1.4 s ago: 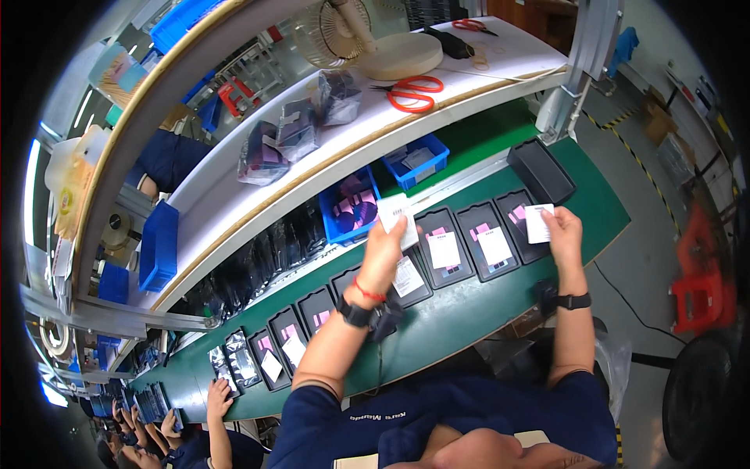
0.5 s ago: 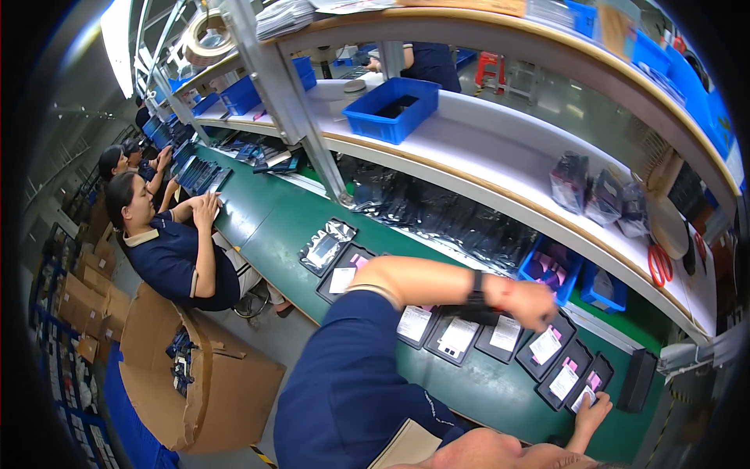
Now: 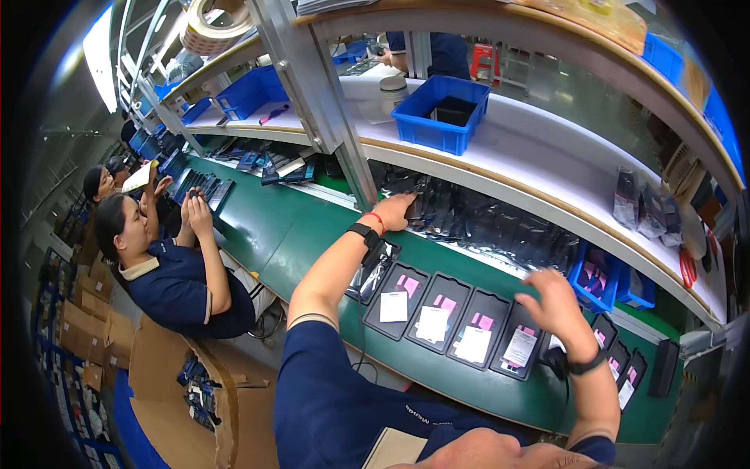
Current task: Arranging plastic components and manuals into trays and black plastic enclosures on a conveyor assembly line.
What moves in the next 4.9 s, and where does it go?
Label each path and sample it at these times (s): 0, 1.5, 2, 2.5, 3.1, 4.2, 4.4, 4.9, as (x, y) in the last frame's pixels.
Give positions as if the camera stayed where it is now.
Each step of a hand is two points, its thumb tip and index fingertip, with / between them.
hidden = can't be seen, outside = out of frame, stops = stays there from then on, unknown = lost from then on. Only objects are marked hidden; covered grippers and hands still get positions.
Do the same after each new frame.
black plastic tray: (396, 300) (381, 287) (375, 285) (375, 285) hidden hidden hidden hidden
black plastic tray: (438, 312) (425, 308) (390, 295) stops
black plastic tray: (478, 328) (478, 328) (473, 321) (428, 315) stops
black plastic tray: (519, 342) (519, 342) (519, 342) (503, 339) (462, 329) stops
black plastic tray: (554, 349) (554, 349) (553, 334) (509, 347) stops
black plastic tray: (601, 334) (601, 334) (601, 334) (575, 365) (538, 356) stops
black plastic tray: (615, 363) (615, 363) (615, 363) (594, 389) (580, 360) stops
black plastic tray: (630, 381) (630, 381) (630, 381) (630, 381) (620, 379) (600, 371) stops
part in shiny antistatic bag: (404, 205) (385, 279) (378, 284) (378, 284) hidden hidden hidden hidden
part in shiny antistatic bag: hidden (426, 303) (390, 293) stops
part in shiny antistatic bag: hidden hidden hidden hidden hidden (414, 192) (419, 196) (424, 305)
left hand: (404, 219)/(414, 191) (389, 339)/(389, 292) (458, 389)/(492, 350) (484, 403)/(518, 373) (425, 254)/(443, 227) (409, 193)/(414, 182) (404, 206)/(412, 189) (417, 353)/(425, 318)
right hand: (525, 300)/(531, 286) (411, 352)/(417, 319) (530, 361)/(559, 333) (547, 378)/(573, 352) (596, 396)/(616, 383) (422, 227)/(421, 212) (417, 222)/(416, 199) (451, 255)/(441, 237)

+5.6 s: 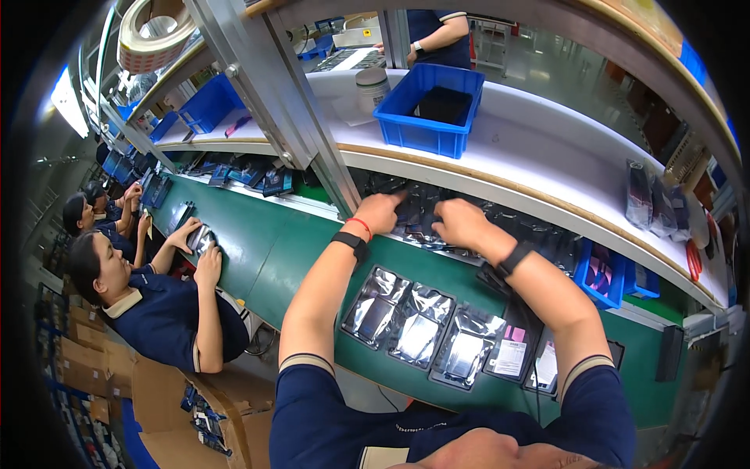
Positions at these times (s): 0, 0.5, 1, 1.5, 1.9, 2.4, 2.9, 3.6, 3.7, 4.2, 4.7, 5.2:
black plastic tray: (375, 306) (375, 306) (375, 306) (375, 306) (338, 305) (240, 267) hidden hidden hidden hidden hidden hidden
black plastic tray: (421, 325) (421, 325) (421, 325) (421, 325) (377, 324) (267, 275) stops
black plastic tray: (466, 346) (466, 346) (466, 346) (466, 346) (418, 340) (303, 289) (297, 292) stops
black plastic tray: (512, 349) (512, 349) (512, 349) (512, 349) (475, 342) (340, 279) stops
black plastic tray: (545, 366) (545, 366) (545, 366) (545, 366) (512, 345) (381, 295) stops
black plastic tray: (588, 356) (588, 356) (588, 356) (588, 356) (588, 356) (588, 356) (588, 356) (588, 356) (588, 356) (455, 321) (443, 311) (420, 305)
black plastic tray: (609, 364) (609, 364) (609, 364) (609, 364) (609, 364) (609, 364) (601, 361) (504, 331) (507, 348) stops
part in shiny antistatic bag: (375, 304) (375, 304) (375, 304) (375, 304) (337, 302) (240, 266) hidden hidden hidden hidden hidden hidden
part in shiny antistatic bag: (421, 322) (421, 322) (421, 322) (421, 322) (376, 321) (266, 273) stops
part in shiny antistatic bag: (466, 344) (466, 344) (466, 344) (466, 344) (417, 337) (302, 286) (297, 289) stops
part in shiny antistatic bag: (412, 211) (394, 202) (464, 275) (528, 327) (476, 338) (340, 276) stops
part in shiny antistatic bag: hidden hidden (419, 187) (553, 348) (512, 338) (381, 292) stops
part in shiny antistatic bag: hidden hidden hidden hidden hidden hidden hidden (412, 206) (436, 291) (456, 315) (447, 305) (419, 299)
part in shiny antistatic bag: hidden hidden hidden hidden hidden hidden hidden hidden hidden (423, 211) (433, 211) (502, 283)
white paper manual: (632, 384) (632, 384) (632, 384) (632, 384) (632, 384) hidden hidden (498, 349) (505, 352) (505, 352) (505, 352) hidden
left hand: (393, 217)/(403, 192) (385, 207)/(386, 191) (419, 330)/(442, 300) (522, 377)/(523, 334) (473, 354)/(454, 313) (323, 285)/(299, 260) (395, 249)/(410, 215) (396, 224)/(409, 208) (432, 304)/(450, 288) (472, 385)/(466, 330) (458, 368)/(449, 321) (437, 352)/(427, 311)
right hand: (435, 230)/(440, 224) (407, 218)/(404, 197) (438, 193)/(439, 183) (554, 379)/(552, 360) (504, 384)/(495, 363) (430, 344)/(424, 302) (568, 398)/(580, 364) (489, 354)/(501, 308) (502, 305)/(508, 274) (416, 240)/(411, 222) (424, 250)/(415, 226) (480, 312)/(480, 290)

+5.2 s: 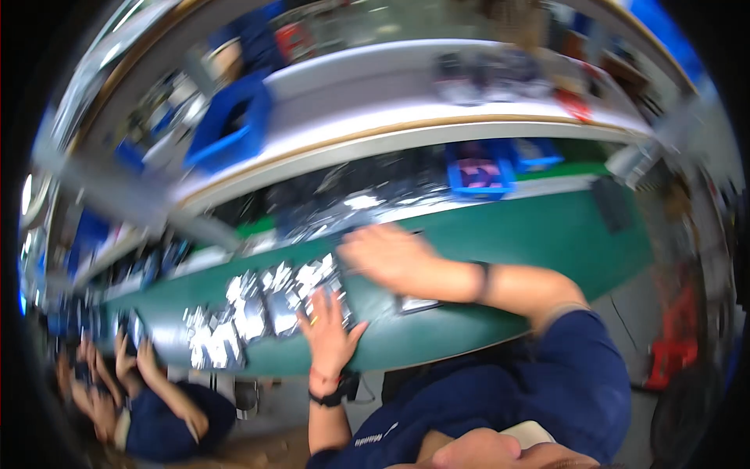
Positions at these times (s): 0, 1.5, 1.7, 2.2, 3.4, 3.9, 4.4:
black plastic tray: (416, 293) (242, 302) (242, 308) stops
part in shiny antistatic bag: (363, 234) (240, 296) (242, 307) stops
stack of black trays: (612, 203) (611, 205) (607, 206) (531, 260) (460, 272) (461, 270) (470, 268)
black plastic tray: hidden hidden hidden hidden hidden (342, 292) (312, 305)
left hand: (366, 324)/(334, 292) (260, 318)/(252, 297) (409, 315)/(410, 291) (518, 260)/(514, 267) (450, 280)/(447, 279) (347, 281)/(339, 284) (395, 279)/(387, 289)
right hand: (368, 270)/(355, 251) (607, 192)/(614, 195) (614, 213)/(616, 218) (521, 278)/(533, 265) (461, 280)/(468, 286) (465, 261)/(471, 269) (469, 262)/(473, 271)

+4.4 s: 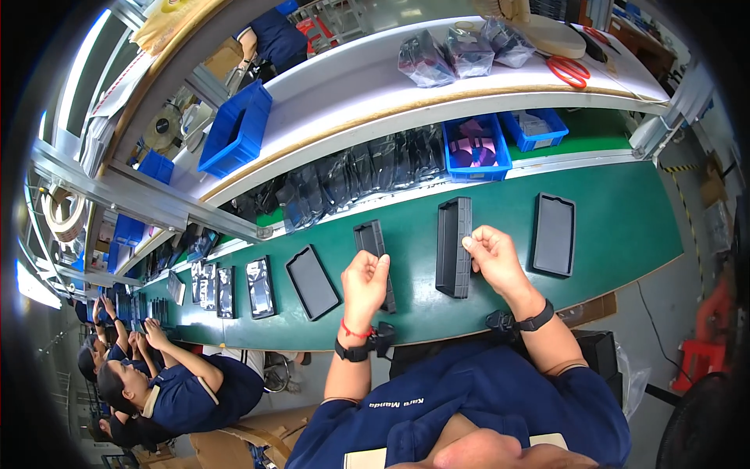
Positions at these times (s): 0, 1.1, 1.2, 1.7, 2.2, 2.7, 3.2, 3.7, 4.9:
stack of black trays: (454, 246) (499, 245) (505, 244) (535, 240) (586, 241) (618, 243) hidden hidden hidden
black plastic tray: (374, 260) (337, 277) stops
black plastic tray: hidden (455, 265) (421, 264) stops
black plastic tray: hidden hidden hidden hidden hidden (560, 241) (546, 224) stops
black plastic tray: hidden hidden hidden hidden hidden hidden (599, 241) (575, 220) hidden
black plastic tray: (553, 234) (553, 234) (553, 234) hidden hidden hidden (633, 242) (604, 225) (604, 222)
left hand: (389, 258)/(382, 268) (477, 267)/(462, 267) (463, 268)/(447, 263) (551, 245)/(540, 236) (541, 214)/(532, 215) (587, 221)/(575, 231) (620, 230)/(607, 241) (593, 234)/(589, 220) (347, 283)/(354, 272)
right hand: (460, 241)/(465, 250) (523, 234)/(526, 241) (534, 231)/(546, 230) (550, 245)/(557, 234) (598, 231)/(599, 235) (631, 230)/(627, 234) (650, 235)/(646, 236) (615, 216)/(620, 210) (475, 119)/(472, 114)

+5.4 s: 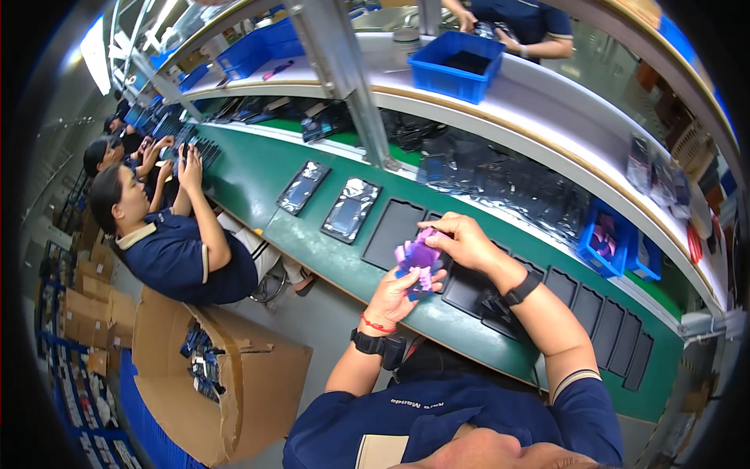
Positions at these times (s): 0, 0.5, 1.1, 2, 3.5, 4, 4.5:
bunch of pink and purple films: (418, 260) (347, 265) (404, 261) (484, 278) (593, 324) (604, 312) (590, 236)
left hand: (417, 268)/(429, 255) (354, 276)/(351, 262) (413, 268)/(413, 259) (494, 288)/(495, 275) (593, 333)/(596, 323) (606, 317)/(608, 310) (585, 237)/(592, 209)
right hand: (428, 240)/(420, 227) (387, 222)/(392, 199) (431, 253)/(433, 240) (520, 284)/(539, 267) (604, 331)/(606, 332) (627, 339)/(628, 342) (644, 293)/(653, 287)

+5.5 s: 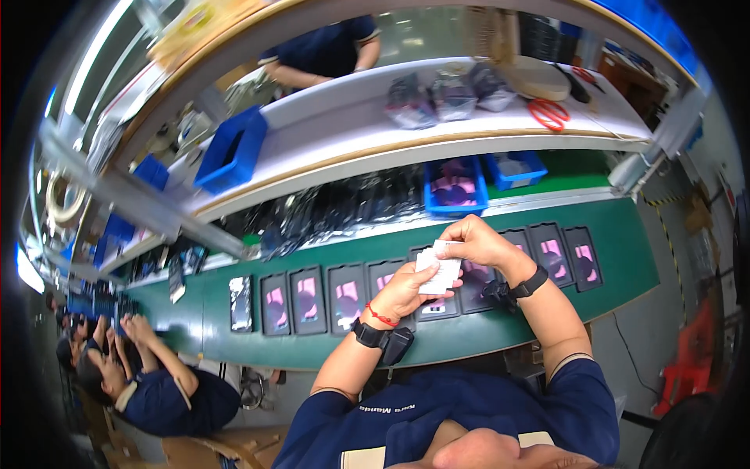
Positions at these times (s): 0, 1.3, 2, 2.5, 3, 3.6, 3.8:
stack of white manuals: (437, 271) (307, 329) (342, 312) (376, 306) (392, 296) (435, 284) (452, 280)
white paper manual: hidden (305, 318) (329, 313) (347, 309) stops
white paper manual: hidden hidden (344, 304) (393, 305) stops
white paper manual: hidden hidden hidden (381, 298) (442, 292) (444, 302) hidden
left hand: (433, 263)/(450, 259) (311, 324)/(307, 312) (337, 310)/(340, 299) (387, 302)/(383, 291) (399, 293)/(403, 285) (441, 284)/(446, 276) (459, 284)/(458, 273)
right hand: (441, 254)/(440, 250) (313, 317)/(317, 307) (360, 297)/(355, 283) (391, 298)/(394, 293) (450, 274)/(457, 263) (491, 270)/(493, 265) (486, 275)/(491, 269)

